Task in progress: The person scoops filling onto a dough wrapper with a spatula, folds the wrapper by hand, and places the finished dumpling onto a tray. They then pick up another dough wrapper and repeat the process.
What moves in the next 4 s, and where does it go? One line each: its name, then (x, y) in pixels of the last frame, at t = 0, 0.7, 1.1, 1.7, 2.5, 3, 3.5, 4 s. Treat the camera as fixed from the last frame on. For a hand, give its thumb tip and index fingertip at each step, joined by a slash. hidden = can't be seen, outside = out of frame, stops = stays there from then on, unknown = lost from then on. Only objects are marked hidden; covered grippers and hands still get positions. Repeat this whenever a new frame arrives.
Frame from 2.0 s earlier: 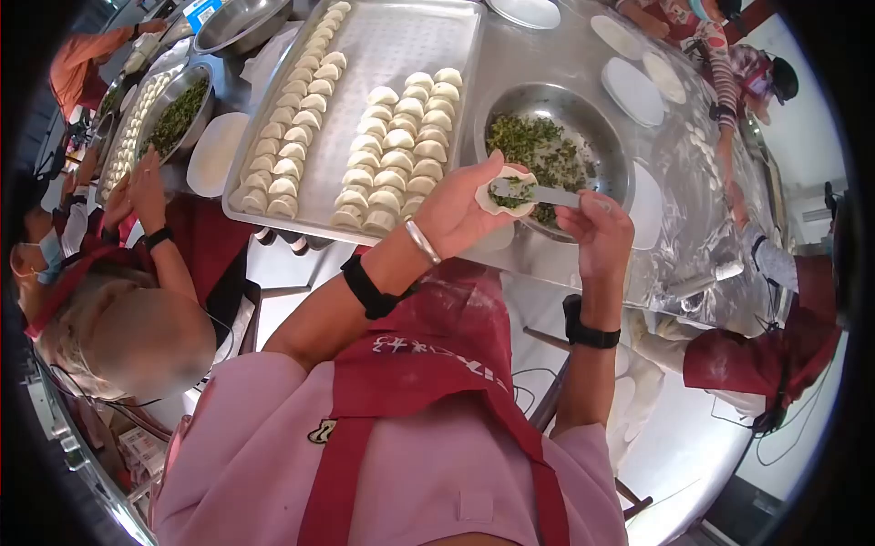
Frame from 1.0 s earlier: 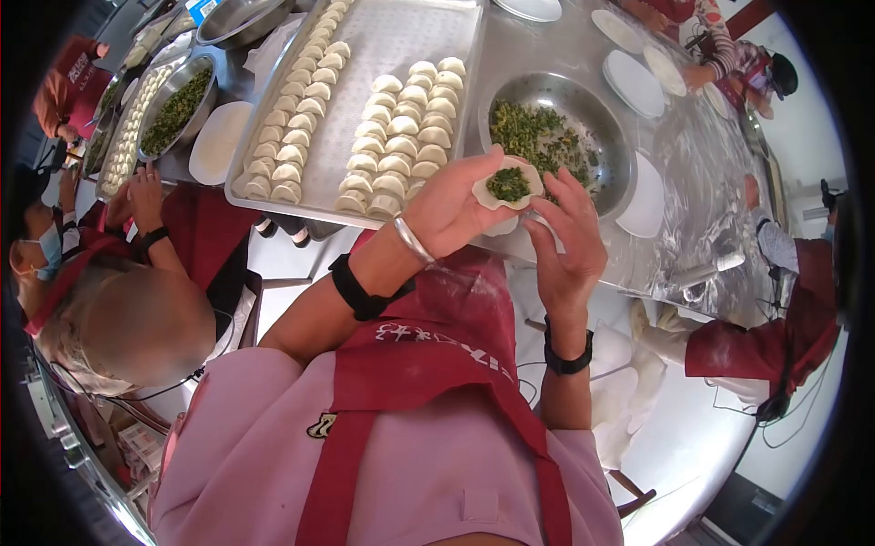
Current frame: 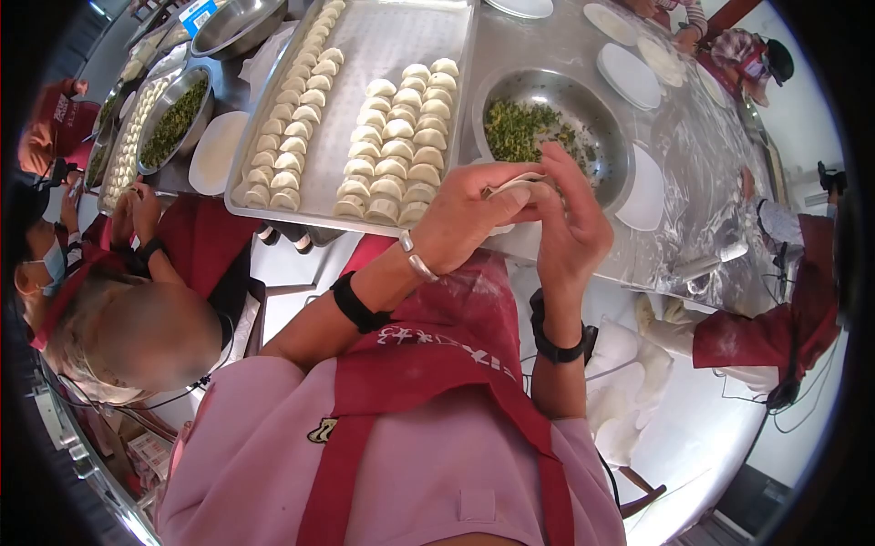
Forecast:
dumpling wrapper with green filling: (520, 186) (524, 180) (519, 188) (513, 199) (515, 206) (507, 213) (524, 203) (518, 208)
left hand: (527, 189)/(542, 173) (517, 184)/(525, 157) (522, 194)/(531, 171) (521, 201)/(531, 182) (516, 212)/(531, 187) (507, 223)/(532, 203) (521, 221)/(533, 177) (519, 225)/(535, 194)
right hand: (539, 184)/(546, 161) (535, 194)/(546, 178) (536, 197)/(547, 180) (531, 203)/(538, 194) (523, 212)/(534, 192) (511, 221)/(520, 204) (535, 213)/(539, 196) (531, 214)/(537, 199)

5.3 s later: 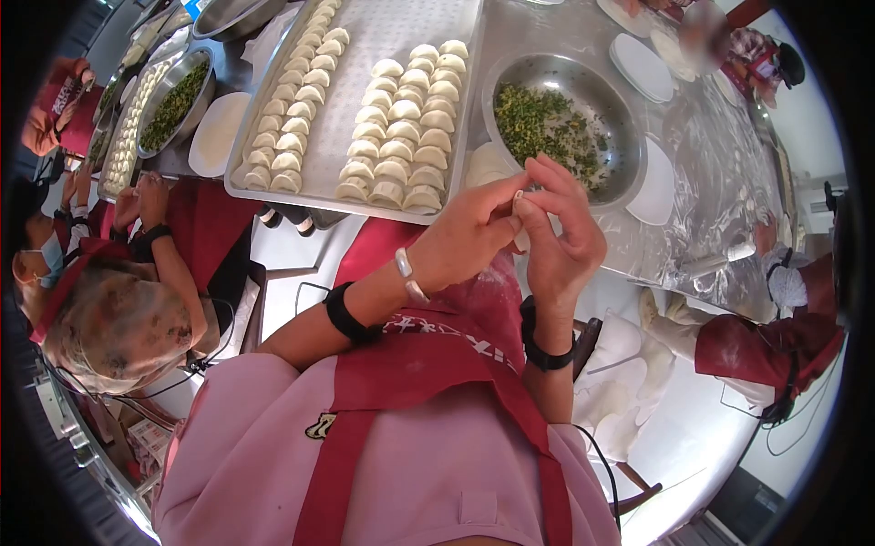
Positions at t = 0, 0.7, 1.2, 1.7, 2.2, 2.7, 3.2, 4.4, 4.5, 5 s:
dumpling wrapper with green filling: (521, 202) (521, 212) (512, 207) (515, 209) (519, 214) (519, 228) (502, 249) (504, 228) (500, 229) (496, 230)
left hand: (522, 223)/(540, 175) (518, 229)/(534, 199) (516, 221)/(523, 183) (500, 205)/(527, 176) (507, 219)/(539, 183) (489, 216)/(530, 200) (470, 211)/(512, 220) (498, 245)/(518, 225) (499, 246)/(517, 231) (496, 246)/(513, 235)
right hand: (521, 202)/(528, 191) (505, 216)/(513, 195) (511, 201)/(519, 167) (516, 203)/(524, 163) (533, 209)/(540, 193) (519, 227)/(528, 201) (496, 261)/(499, 237) (500, 229)/(507, 216) (497, 230)/(504, 218) (489, 234)/(494, 220)

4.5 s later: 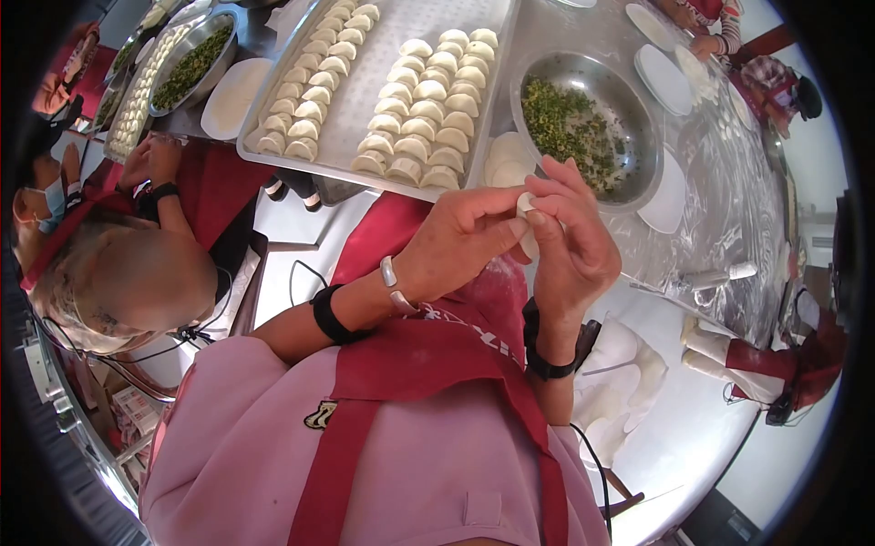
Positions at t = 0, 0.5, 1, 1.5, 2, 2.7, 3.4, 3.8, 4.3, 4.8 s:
dumpling wrapper with green filling: (528, 210) (522, 211) (511, 208) (504, 201) (528, 176) (424, 31) stops
dumpling wrapper with green filling: hidden hidden hidden hidden hidden (513, 178) (513, 178) (513, 178) (501, 201) (480, 231)
left hand: (527, 225)/(545, 214) (523, 226)/(539, 218) (517, 228)/(529, 207) (513, 207)/(528, 194) (518, 163)/(537, 160) (419, 26)/(428, 19) (425, 48)/(431, 37) (445, 73)/(454, 57) (470, 240)/(477, 240) (486, 218)/(497, 223)
right hand: (526, 210)/(536, 198) (517, 213)/(525, 199) (506, 216)/(517, 186) (508, 206)/(518, 168) (534, 182)/(544, 140) (598, 246)/(590, 230) (565, 239)/(570, 220) (501, 206)/(533, 172) (489, 223)/(515, 181) (498, 254)/(500, 228)

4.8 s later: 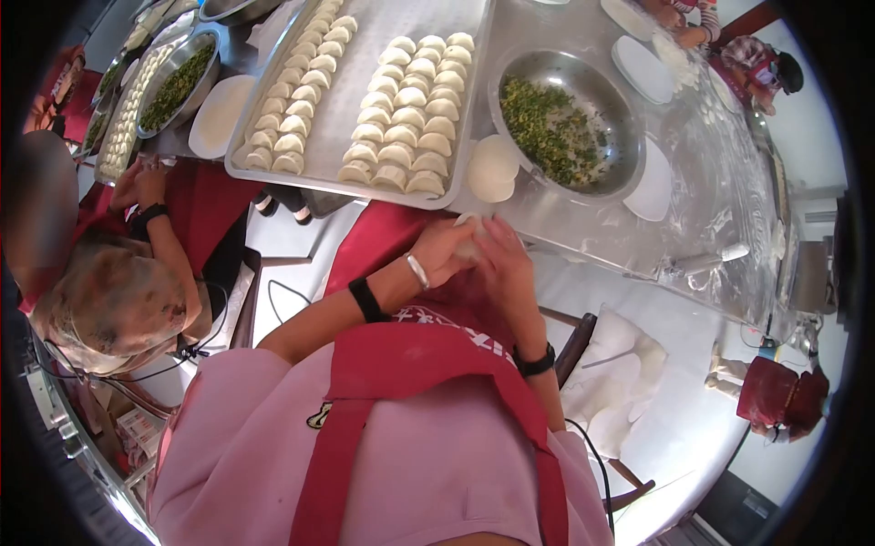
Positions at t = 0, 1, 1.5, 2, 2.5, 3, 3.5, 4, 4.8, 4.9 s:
dumpling wrapper with green filling: (468, 232) (492, 130) (498, 128) (505, 105) (526, 96) (522, 132) (518, 140) (521, 142) (509, 120) (524, 110)
flat metal spatula: (537, 172) (585, 139) (571, 127) (583, 121) (544, 118) (574, 150) (575, 161) (572, 160) (611, 166) (602, 152)
left hand: (472, 219)/(484, 223) (481, 108)/(498, 112) (487, 102)/(502, 109) (494, 77)/(512, 82) (510, 59)/(534, 67) (503, 87)/(540, 104) (499, 93)/(535, 111) (497, 92)/(540, 113) (476, 74)/(523, 88) (485, 61)/(536, 76)
right hand: (487, 253)/(486, 228) (605, 126)/(602, 128) (590, 122)/(587, 125) (608, 128)/(599, 124) (554, 141)/(556, 132) (612, 152)/(601, 147) (611, 159)/(601, 153) (614, 166)/(602, 158) (643, 187)/(630, 174) (630, 192)/(619, 171)

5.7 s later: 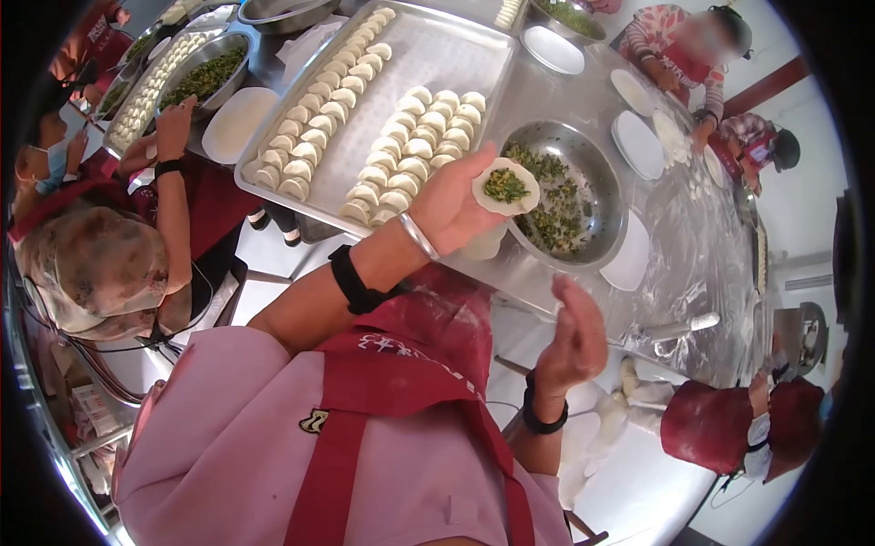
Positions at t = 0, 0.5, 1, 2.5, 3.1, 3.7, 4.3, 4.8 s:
dumpling wrapper with green filling: (506, 187) (492, 206) (504, 228) (521, 231) (517, 244) (505, 249) (499, 259) (506, 254)
flat metal spatula: (541, 232) (521, 234) hidden hidden hidden hidden hidden hidden
left hand: (487, 143)/(522, 155) (476, 166)/(508, 185) (499, 193)/(523, 203) (512, 235)/(525, 213) (508, 246)/(523, 224) (498, 251)/(516, 229) (501, 262)/(523, 246) (501, 268)/(514, 237)
right hand: (561, 304)/(568, 287) (519, 243)/(525, 231) (512, 253)/(517, 245) (529, 247)/(538, 240) (517, 256)/(532, 237) (516, 258)/(531, 238) (502, 266)/(511, 251) (515, 264)/(523, 251)

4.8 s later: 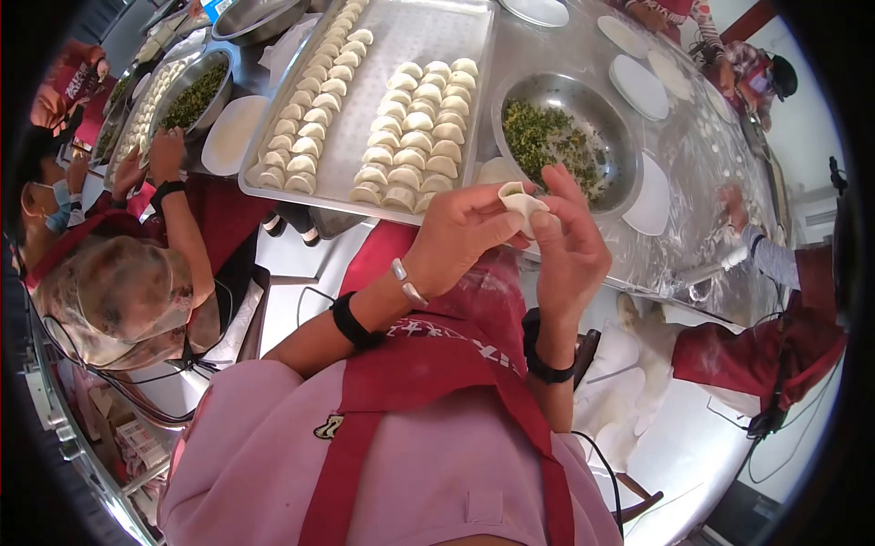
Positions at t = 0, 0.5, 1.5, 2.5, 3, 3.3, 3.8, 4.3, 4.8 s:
dumpling wrapper with green filling: (522, 203) (517, 217) (513, 231) (499, 226) (501, 219) (503, 220) (509, 224) (514, 231) (504, 246)
left hand: (519, 217)/(527, 186) (512, 228)/(528, 196) (512, 245)/(523, 196) (510, 237)/(519, 202) (485, 209)/(515, 192) (487, 215)/(515, 188) (495, 223)/(528, 192) (492, 216)/(533, 201) (475, 213)/(521, 214)
right hand: (533, 212)/(539, 197) (528, 217)/(536, 204) (497, 238)/(504, 210) (498, 229)/(502, 200) (497, 220)/(508, 177) (507, 216)/(521, 173) (521, 225)/(534, 207) (525, 226)/(532, 213) (506, 247)/(515, 227)

